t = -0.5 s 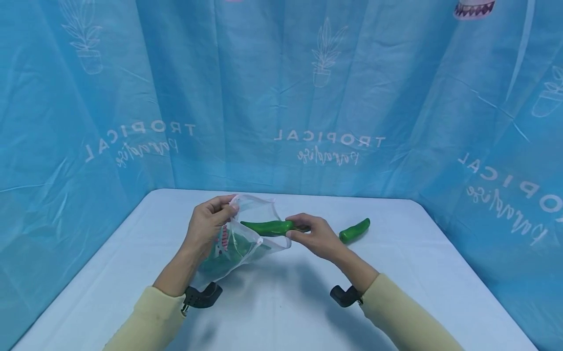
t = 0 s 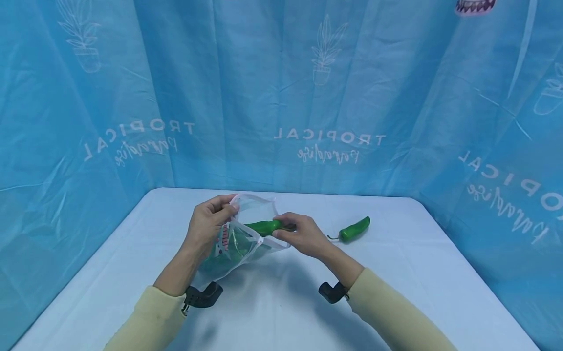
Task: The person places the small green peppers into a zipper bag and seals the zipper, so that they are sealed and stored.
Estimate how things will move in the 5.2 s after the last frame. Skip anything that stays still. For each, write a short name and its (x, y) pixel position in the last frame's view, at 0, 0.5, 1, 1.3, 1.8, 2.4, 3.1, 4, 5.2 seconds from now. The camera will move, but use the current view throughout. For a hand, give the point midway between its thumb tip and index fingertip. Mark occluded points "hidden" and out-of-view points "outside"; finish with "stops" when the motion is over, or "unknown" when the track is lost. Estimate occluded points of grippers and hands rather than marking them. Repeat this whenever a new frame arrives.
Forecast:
small green pepper: (259, 229) (249, 231) (245, 236) stops
small green pepper: (355, 230) (355, 230) (355, 230) (355, 230) (355, 230) (355, 230) (355, 230) (351, 227) (343, 226)
right hand: (267, 227) (259, 227) (272, 221) (292, 216) (318, 216) (338, 216) (350, 215) (350, 226) (347, 225)

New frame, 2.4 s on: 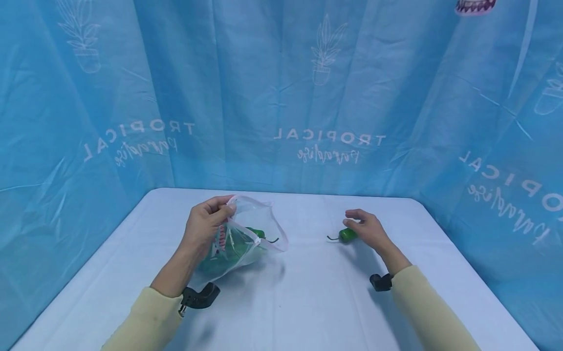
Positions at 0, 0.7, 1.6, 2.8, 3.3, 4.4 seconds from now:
small green pepper: (351, 233) (353, 230) (350, 228) (342, 226) (336, 225) (295, 231)
right hand: (338, 217) (350, 216) (350, 227) (347, 225) (345, 225) (306, 229)

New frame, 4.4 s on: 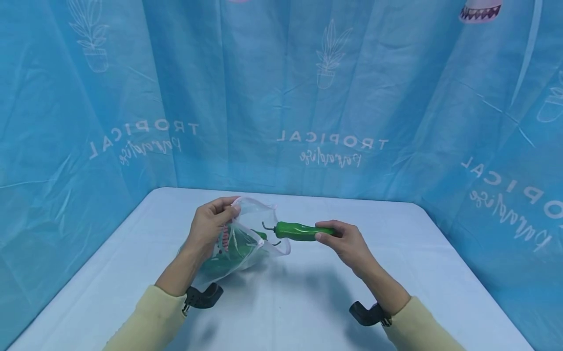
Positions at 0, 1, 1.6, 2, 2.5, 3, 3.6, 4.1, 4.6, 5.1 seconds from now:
clear plastic zipper bag: (240, 241) (237, 242) (237, 243) (236, 243) (233, 244) (227, 248) (223, 253) (225, 254) stops
small green pepper: (304, 232) (268, 233) (261, 233) (248, 240) hidden hidden hidden hidden hidden hidden
left hand: (235, 204) (235, 204) (236, 204) (235, 204) (238, 207) (246, 213) (257, 218) (265, 225) (260, 237) (262, 273)
right hand: (308, 231) (273, 230) (263, 228) (262, 225) (274, 228) (285, 231) (294, 237) (299, 242) (298, 246) (295, 258)

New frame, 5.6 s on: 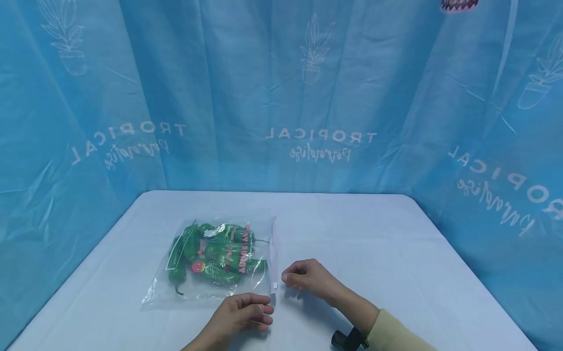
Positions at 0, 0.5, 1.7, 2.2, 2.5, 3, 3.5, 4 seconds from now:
left hand: (262, 301) (267, 303) (271, 287) (267, 284) (267, 287) (267, 294) (265, 294) unknown
right hand: (277, 276) (271, 285) (265, 282) (264, 274) (267, 262) (269, 239) (269, 221) unknown

